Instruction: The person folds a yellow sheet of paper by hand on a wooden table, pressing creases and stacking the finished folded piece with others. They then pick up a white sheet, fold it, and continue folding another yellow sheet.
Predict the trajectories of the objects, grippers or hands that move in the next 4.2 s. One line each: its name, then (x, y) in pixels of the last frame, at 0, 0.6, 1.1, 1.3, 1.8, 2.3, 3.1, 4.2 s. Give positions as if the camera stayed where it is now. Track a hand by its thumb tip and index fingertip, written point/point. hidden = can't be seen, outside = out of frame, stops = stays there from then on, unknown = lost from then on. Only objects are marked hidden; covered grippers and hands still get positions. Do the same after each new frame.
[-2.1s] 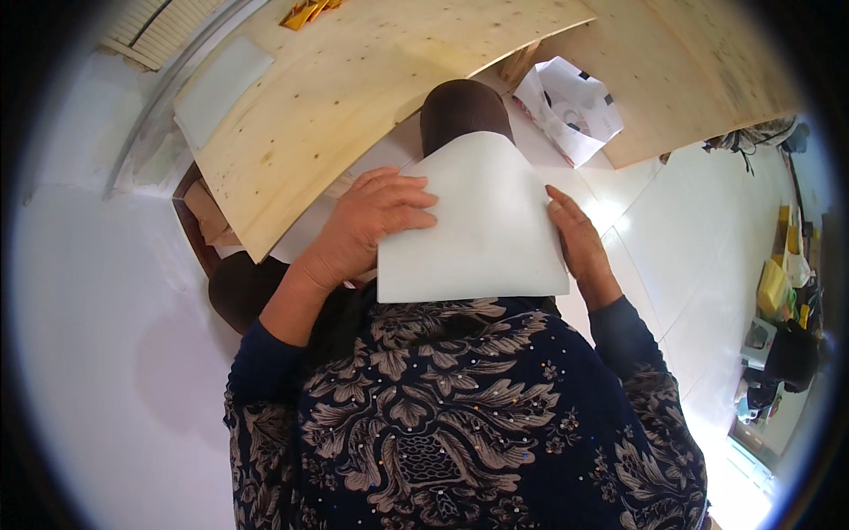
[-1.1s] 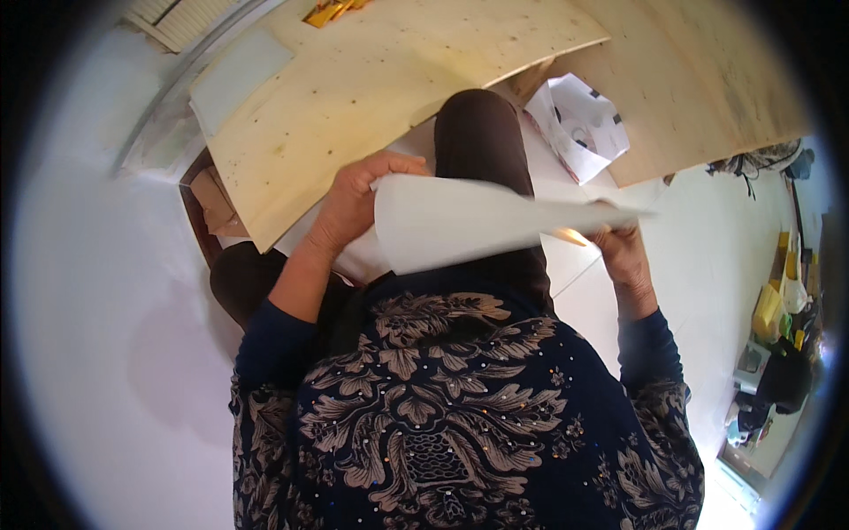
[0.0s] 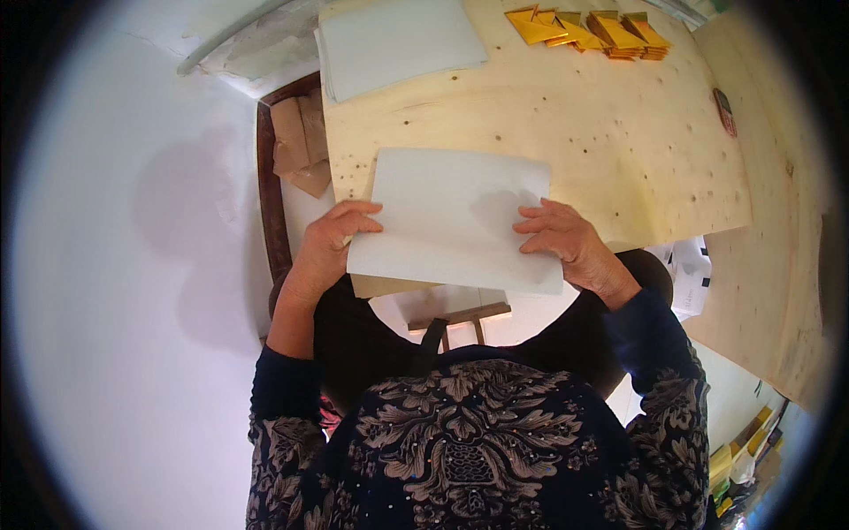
gold foil paper sheet with white back: (455, 221) (459, 203) (460, 202) (463, 214) (443, 181) (439, 197) (421, 199) (534, 513)
left hand: (372, 241)/(378, 227) (383, 213)/(373, 211) (491, 194)/(482, 153) (481, 200)/(466, 177) (447, 143)/(429, 119) (460, 152)/(441, 127) (442, 135)/(431, 126) (533, 522)/(539, 517)
right hand: (535, 265)/(522, 249) (522, 218)/(534, 191) (521, 212)/(536, 180) (521, 205)/(539, 170) (489, 137)/(488, 143) (485, 154)/(484, 156) (475, 168)/(483, 129) (606, 501)/(608, 474)

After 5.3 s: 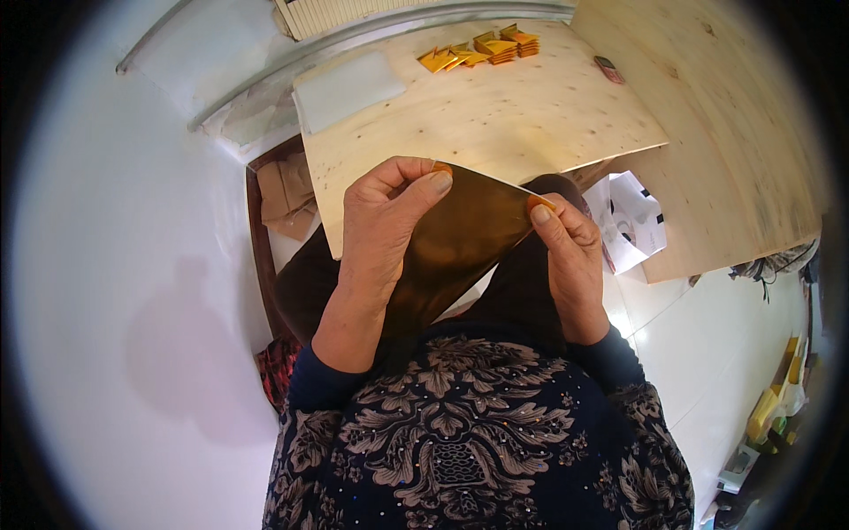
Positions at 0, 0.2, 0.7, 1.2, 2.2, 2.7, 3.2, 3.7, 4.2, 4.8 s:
gold foil paper sheet with white back: (451, 245) (453, 241) (466, 235) (484, 250) (544, 241) (536, 225) (525, 226) (451, 222) (396, 209) (394, 210)
left hand: (443, 180)/(441, 171) (448, 179)/(443, 171) (477, 201)/(470, 203) (500, 203)/(498, 199) (451, 246)/(447, 238) (451, 204)/(447, 200) (435, 207)/(432, 207) (363, 204)/(365, 205) (328, 211)/(328, 216) (335, 217)/(329, 214)
right hand: (538, 211)/(522, 211) (536, 210)/(521, 210) (497, 221)/(501, 185) (512, 218)/(514, 209) (645, 217)/(633, 213) (645, 225)/(637, 217) (639, 220)/(631, 213) (558, 192)/(551, 189) (446, 171)/(452, 171) (440, 173)/(447, 165)

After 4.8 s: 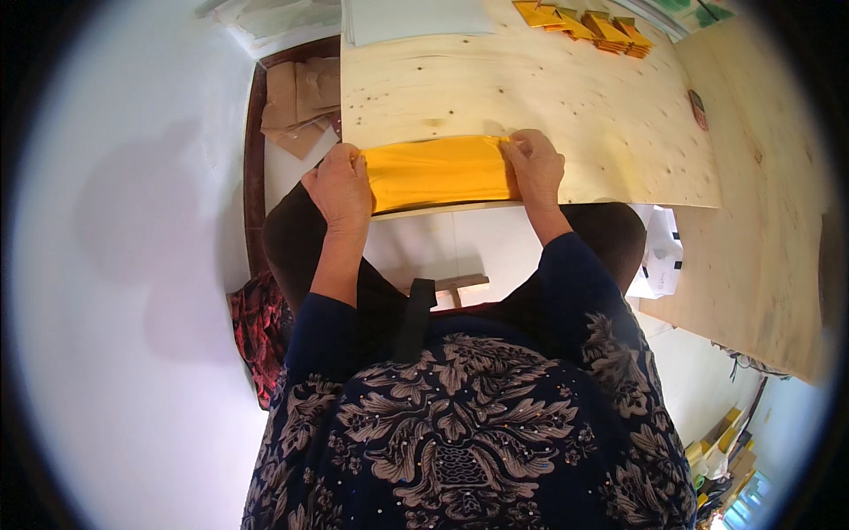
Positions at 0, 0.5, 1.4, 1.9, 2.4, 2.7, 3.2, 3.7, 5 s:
left hand: (359, 159)/(353, 154) (360, 157)/(358, 155) (393, 185)/(360, 152) (499, 187)/(473, 142) (415, 183)/(391, 146) (413, 189)/(397, 149) (406, 186)/(391, 148) (438, 238)/(435, 192) (427, 182)/(407, 143)
right hand: (503, 147)/(514, 140) (505, 147)/(510, 146) (486, 174)/(507, 143) (489, 178)/(506, 145) (490, 175)/(508, 145) (389, 170)/(405, 135) (459, 173)/(471, 138) (475, 171)/(484, 141) (486, 217)/(495, 183)

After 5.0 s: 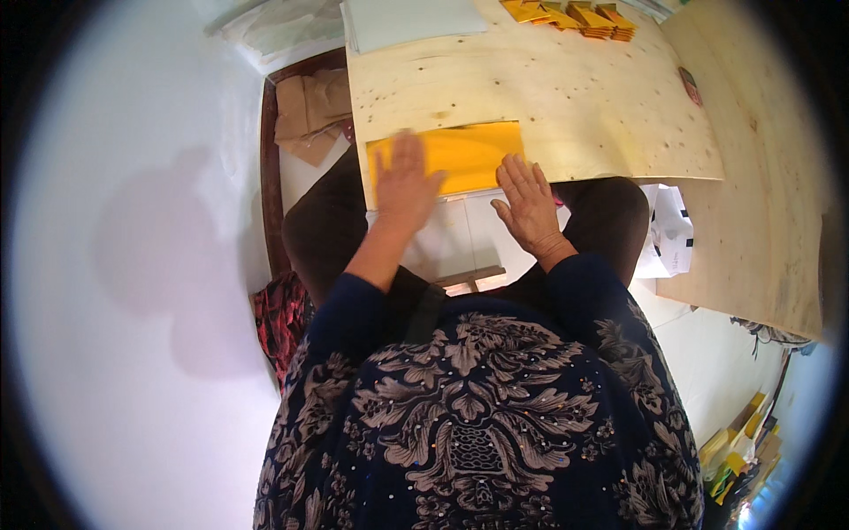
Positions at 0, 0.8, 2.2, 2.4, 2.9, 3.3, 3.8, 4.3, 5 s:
gold foil paper sheet with white back: (447, 162) (444, 162) (443, 162) (438, 161) (439, 176) (466, 216) (523, 258) stops
left hand: (437, 173)/(415, 138) (400, 176)/(377, 143) (459, 169)/(441, 132) (477, 177)/(458, 137) (432, 201)/(442, 168) (441, 243)/(459, 210) (553, 232)/(549, 213) (561, 205)/(552, 198) (547, 200)/(541, 191)
right hand: (495, 201)/(501, 168) (490, 157)/(506, 122) (486, 152)/(500, 119) (489, 149)/(500, 119) (490, 170)/(504, 139) (524, 195)/(510, 193) (540, 235)/(536, 223) (569, 236)/(560, 235) (569, 243)/(558, 235)

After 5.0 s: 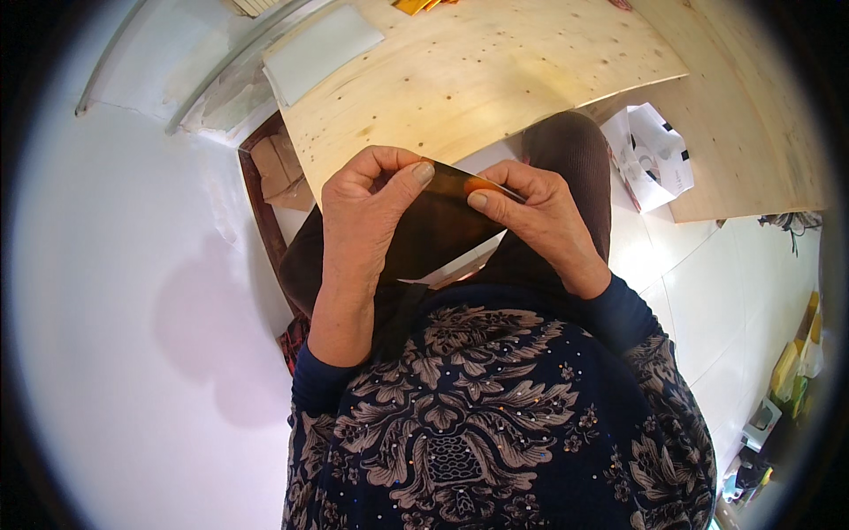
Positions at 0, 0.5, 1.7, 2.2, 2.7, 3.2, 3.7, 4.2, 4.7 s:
gold foil paper sheet with white back: (435, 228) (429, 215) (442, 175) (411, 178) (388, 174) (388, 164) (389, 165) (389, 156) (384, 171)
left hand: (423, 168)/(420, 163) (385, 156)/(380, 148) (346, 210)/(341, 201) (298, 211)/(295, 202) (304, 190)/(309, 190) (324, 177)/(320, 178) (386, 163)/(359, 145) (367, 180)/(342, 157) (368, 186)/(341, 165)
right hand: (471, 197)/(466, 194) (486, 181)/(472, 176) (588, 103)/(578, 98) (572, 98)/(566, 98) (459, 108)/(457, 115) (430, 116)/(438, 103) (432, 118)/(440, 114) (340, 178)/(344, 151) unknown

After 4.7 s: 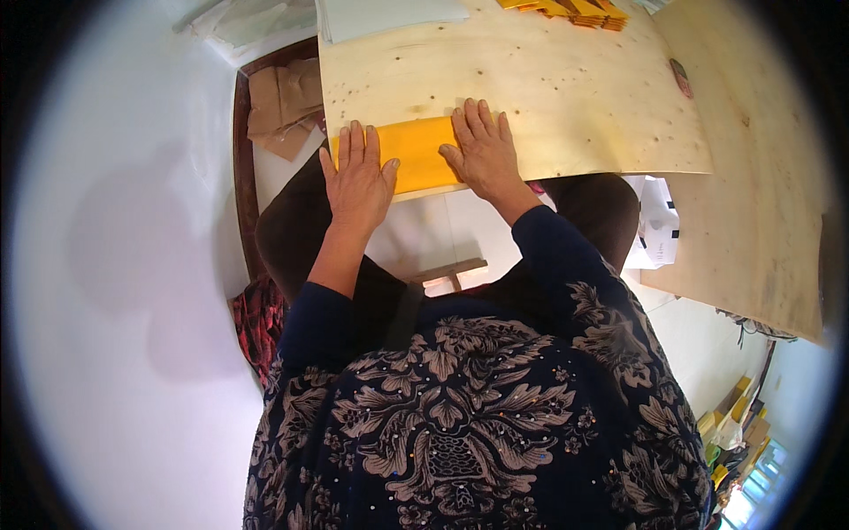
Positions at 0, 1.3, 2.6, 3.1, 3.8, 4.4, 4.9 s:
gold foil paper sheet with white back: (414, 156) (414, 166) (431, 180) (430, 147) (418, 151) (430, 171) (539, 240)
left hand: (391, 166)/(368, 132) (402, 156)/(367, 123) (360, 142)/(353, 138) (417, 128)/(407, 100) (383, 158)/(353, 124) (440, 191)/(438, 168) (506, 257)/(489, 242)

